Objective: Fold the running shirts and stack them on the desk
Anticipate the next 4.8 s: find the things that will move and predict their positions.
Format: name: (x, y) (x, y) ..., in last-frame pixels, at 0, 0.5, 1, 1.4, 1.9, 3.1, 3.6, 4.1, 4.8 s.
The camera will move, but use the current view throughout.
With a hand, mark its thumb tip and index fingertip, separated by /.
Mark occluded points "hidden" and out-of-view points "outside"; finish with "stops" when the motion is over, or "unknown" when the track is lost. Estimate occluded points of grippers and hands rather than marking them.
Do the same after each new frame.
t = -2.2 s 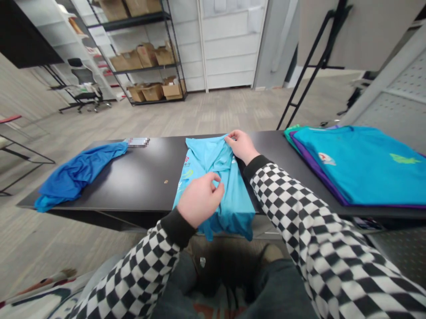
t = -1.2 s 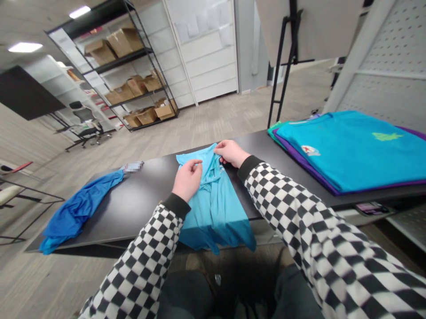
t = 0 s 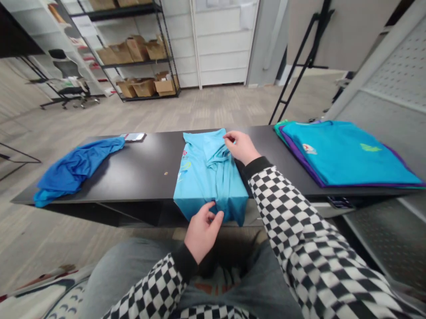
light blue running shirt: (209, 175) (205, 177) (207, 177) (209, 175) (209, 177) (209, 190) (211, 207) (205, 216) (203, 153)
left hand: (221, 213)/(217, 205) (213, 207)/(211, 216) (202, 210)/(201, 211) (205, 209)/(203, 212) (182, 211)/(176, 206) (193, 251)/(196, 242) (189, 286)/(192, 286) unknown
right hand: (226, 140)/(222, 140) (223, 153)/(220, 155) (221, 154)/(219, 151) (243, 181)/(237, 181) (228, 211)/(231, 213) (225, 248)/(223, 239) (227, 296)/(235, 307) (236, 253)/(245, 263) (239, 165)/(240, 163)

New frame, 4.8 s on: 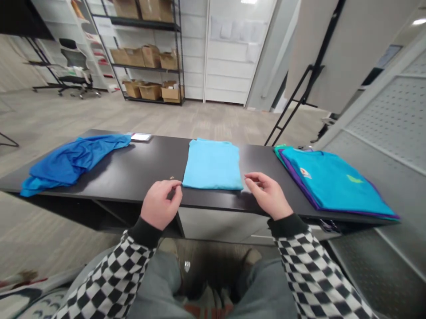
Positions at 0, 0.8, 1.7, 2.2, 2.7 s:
light blue running shirt: (213, 165) (213, 173) (214, 178) stops
left hand: (180, 190)/(180, 187) (183, 199)/(182, 203) (182, 203)/(181, 208) (187, 209)/(195, 195) (182, 204)/(187, 200)
right hand: (248, 182)/(247, 180) (243, 198)/(246, 203) (243, 198)/(245, 202) (239, 212)/(231, 192) (239, 210)/(233, 204)

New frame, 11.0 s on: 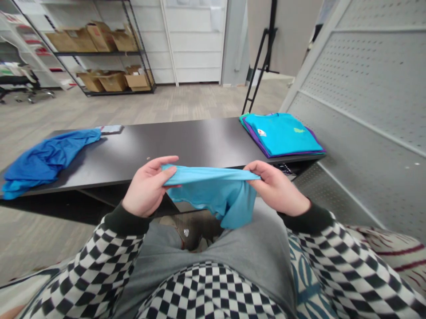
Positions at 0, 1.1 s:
light blue running shirt: (213, 191) (260, 113)
left hand: (180, 168)/(173, 157) (231, 64)/(219, 67)
right hand: (246, 177)/(244, 177) (341, 61)/(363, 74)

